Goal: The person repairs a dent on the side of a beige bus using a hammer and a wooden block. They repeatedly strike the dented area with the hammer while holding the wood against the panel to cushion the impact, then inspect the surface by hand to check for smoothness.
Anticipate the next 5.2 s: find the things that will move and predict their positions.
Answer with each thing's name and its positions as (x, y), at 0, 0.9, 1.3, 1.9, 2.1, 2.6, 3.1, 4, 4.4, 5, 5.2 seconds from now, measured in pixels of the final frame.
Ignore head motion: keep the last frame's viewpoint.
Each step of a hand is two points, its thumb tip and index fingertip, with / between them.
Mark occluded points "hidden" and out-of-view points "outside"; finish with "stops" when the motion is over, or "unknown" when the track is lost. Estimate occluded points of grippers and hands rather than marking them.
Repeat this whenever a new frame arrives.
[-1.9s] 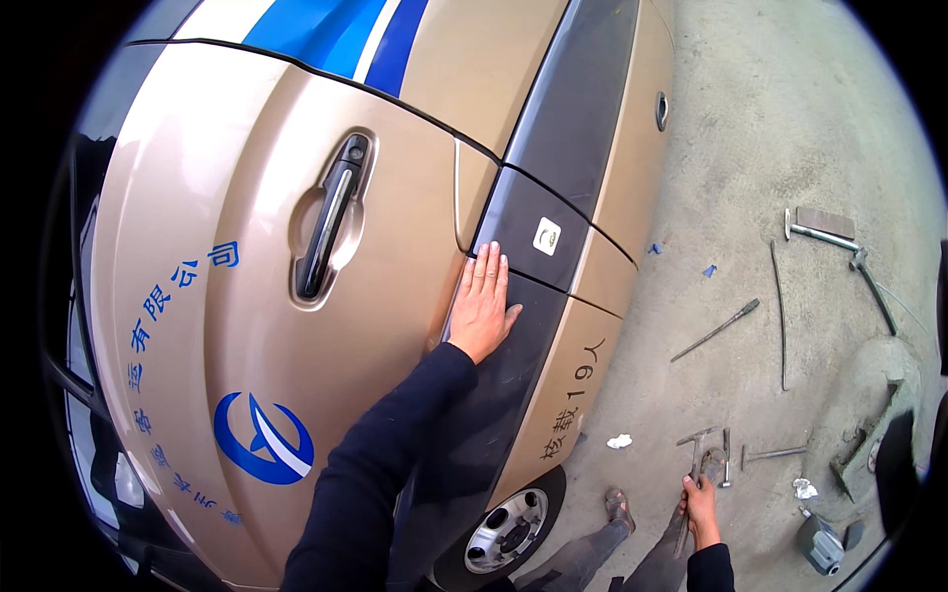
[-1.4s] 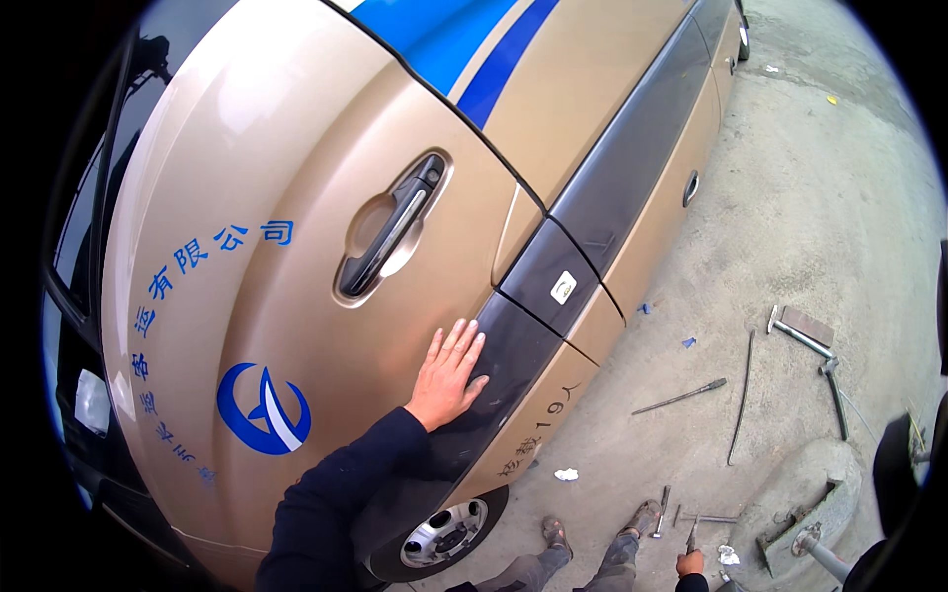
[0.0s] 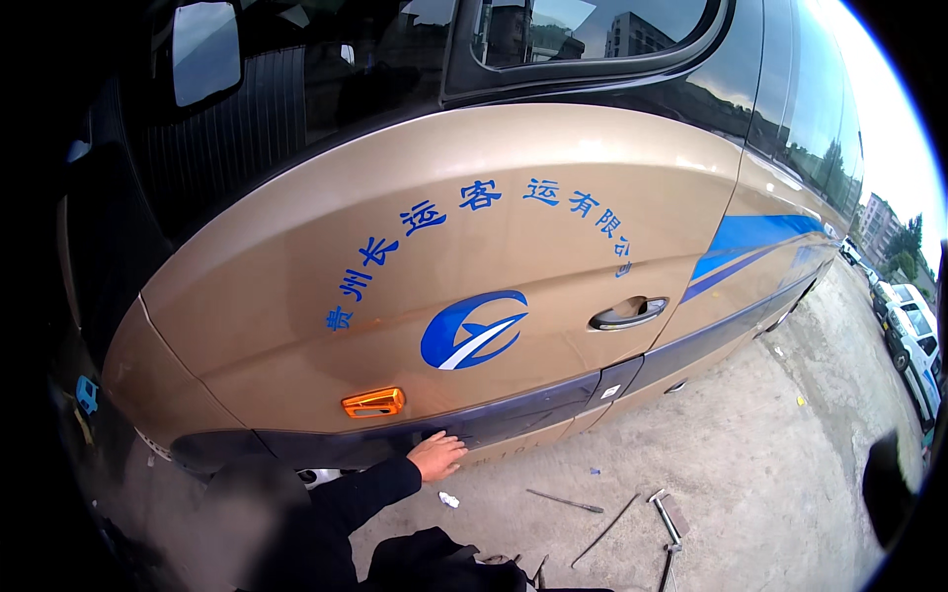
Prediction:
metal body hammer: (538, 574) (523, 573) outside (520, 584) (520, 585) (520, 591) outside (508, 591) stops
left hand: (457, 468)/(465, 453) (435, 428)/(423, 398) (441, 384)/(420, 346) (434, 390)/(419, 346) (429, 390)/(417, 346) (437, 407)/(433, 371) (441, 411)/(434, 371) (434, 412)/(423, 370) (433, 414)/(421, 368) (438, 410)/(430, 369) (476, 391)/(480, 355)
right hand: (533, 552)/(541, 549) (526, 591)/(534, 590) outside outside outside outside outside outside stops

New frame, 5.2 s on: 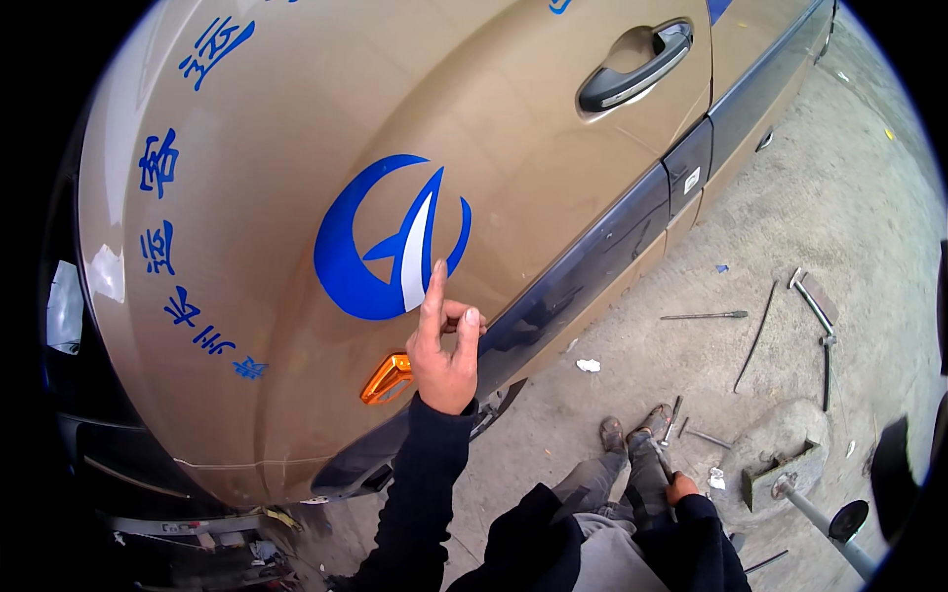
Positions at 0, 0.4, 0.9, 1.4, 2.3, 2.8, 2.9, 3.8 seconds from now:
metal body hammer: (665, 463) (668, 462) (673, 456) (671, 457) (670, 457) (673, 453) (674, 453) (669, 440)
left hand: (467, 312)/(440, 263) (462, 245)/(448, 195) (457, 246)/(454, 206) (457, 247)/(460, 209) (458, 246)/(459, 208) (469, 242)/(465, 201) (476, 243)/(475, 205) (410, 393)/(390, 372)
right hand: (666, 487)/(674, 480) (669, 483)/(676, 476) (671, 478)/(680, 471) (669, 478)/(679, 471) (669, 477)/(678, 472) (670, 475)/(679, 468) (672, 475)/(680, 467) (669, 465)/(678, 458)

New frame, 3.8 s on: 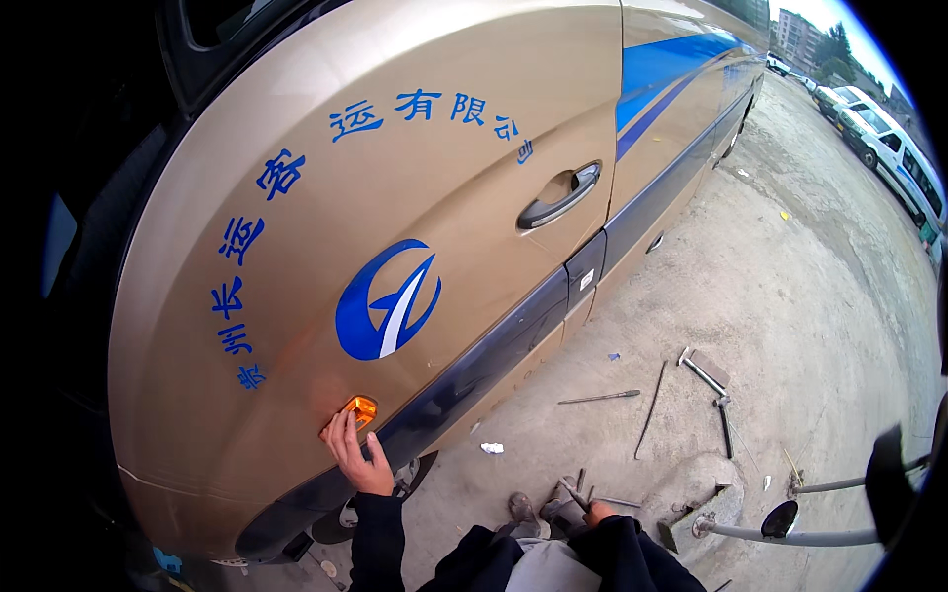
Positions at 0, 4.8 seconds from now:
left hand: (362, 435)/(348, 415) (398, 405)/(348, 402)

